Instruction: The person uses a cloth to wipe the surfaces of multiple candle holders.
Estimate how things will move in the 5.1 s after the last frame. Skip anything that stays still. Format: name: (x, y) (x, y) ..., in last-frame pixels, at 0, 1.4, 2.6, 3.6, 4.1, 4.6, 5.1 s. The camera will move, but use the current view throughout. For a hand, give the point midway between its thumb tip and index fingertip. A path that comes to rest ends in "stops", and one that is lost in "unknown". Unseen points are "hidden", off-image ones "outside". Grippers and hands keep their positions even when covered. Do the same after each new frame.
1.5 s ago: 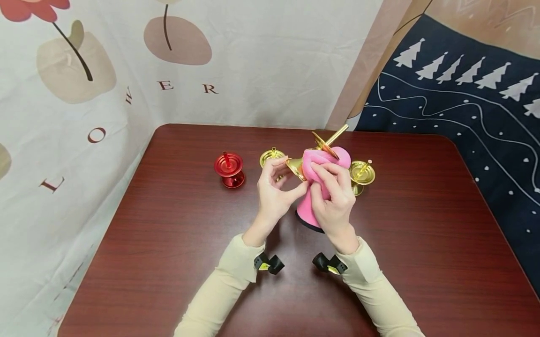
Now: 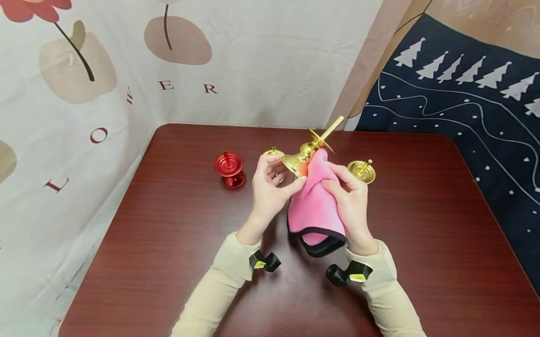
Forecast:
pink cloth with black trim: (316, 206) (317, 195) (317, 208) (320, 208) (319, 207) (315, 208) (318, 204)

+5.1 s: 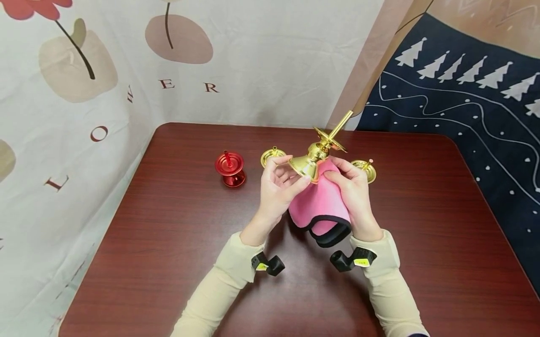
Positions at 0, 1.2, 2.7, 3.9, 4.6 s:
pink cloth with black trim: (319, 203) (315, 206) (324, 207) (342, 211) (344, 223)
gold candle holder: (317, 153) (306, 147) (310, 166) (314, 154) (319, 156)
left hand: (293, 169) (285, 166) (300, 176) (306, 162) (310, 162)
right hand: (319, 164) (313, 174) (320, 175) (347, 186) (349, 199)

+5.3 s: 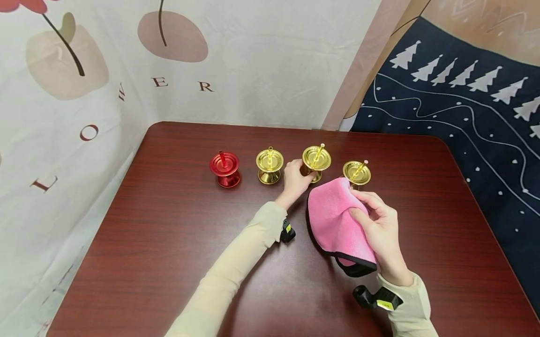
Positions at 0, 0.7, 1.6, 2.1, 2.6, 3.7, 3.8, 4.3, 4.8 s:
pink cloth with black trim: (338, 225) (337, 223) (337, 223) (337, 222) (335, 222) (334, 219) (334, 219) (332, 219) (328, 218)
gold candle holder: (269, 166) (269, 166) (269, 166) (269, 166) (269, 166) (269, 166) (270, 166) (270, 170) (275, 177)
left hand: (305, 170) (303, 173) (301, 174) (291, 182) (268, 182) (263, 173) (263, 173) (262, 176) (266, 182)
right hand: (343, 201) (341, 199) (340, 199) (340, 198) (338, 198) (337, 194) (338, 193) (342, 190) (340, 189)

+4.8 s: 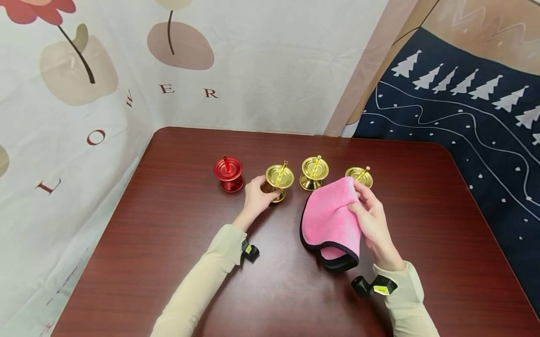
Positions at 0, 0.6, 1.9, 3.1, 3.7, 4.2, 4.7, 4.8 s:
pink cloth with black trim: (331, 223) (323, 221) (313, 215) (318, 204) (316, 207) (318, 204) stops
gold candle holder: (278, 182) (285, 186) (299, 186) (297, 183) (302, 184) (301, 181) (300, 178) (298, 177)
left hand: (269, 187) (275, 192) (289, 193) (288, 187) (291, 186) (292, 185) (290, 180) (289, 180)
right hand: (343, 194) (332, 197) (317, 191) (331, 179) (324, 182) (326, 178) (317, 184) (322, 182)

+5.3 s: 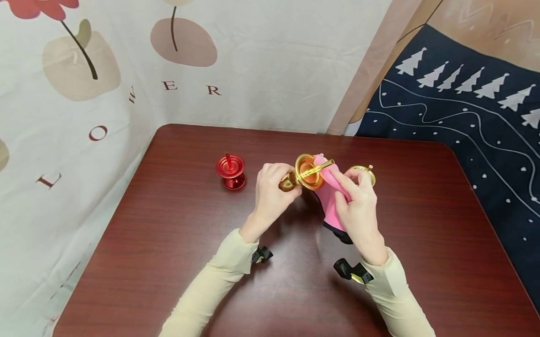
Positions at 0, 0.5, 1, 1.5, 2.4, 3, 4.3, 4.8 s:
pink cloth with black trim: (332, 200) (330, 201) (320, 211) (330, 188) (329, 195) (316, 211) (307, 216) (308, 215)
right hand: (330, 180) (324, 189) (315, 188) (330, 179) (324, 182) (313, 184) (309, 184) (314, 182)

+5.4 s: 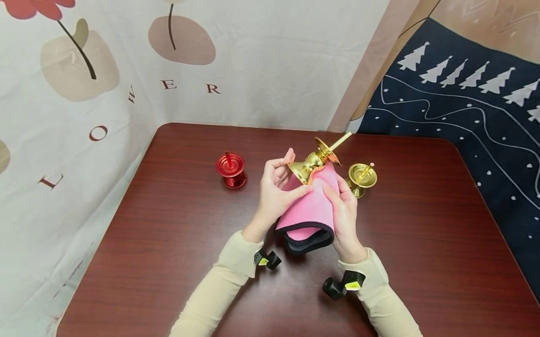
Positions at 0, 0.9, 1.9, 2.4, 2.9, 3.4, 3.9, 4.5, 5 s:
pink cloth with black trim: (307, 211) (311, 206) (305, 206) (309, 204) (308, 212) (317, 212) (316, 201) (311, 201) (311, 204)
gold candle holder: (313, 162) (307, 161) (300, 155) (310, 162) (305, 157) (306, 157) (309, 166) (301, 154) (307, 156)
left hand: (292, 175) (288, 174) (279, 167) (284, 173) (284, 169) (286, 172) (294, 180) (280, 170) (284, 172)
right hand: (318, 176) (308, 182) (307, 179) (307, 168) (304, 179) (310, 181) (311, 169) (305, 179) (309, 170)

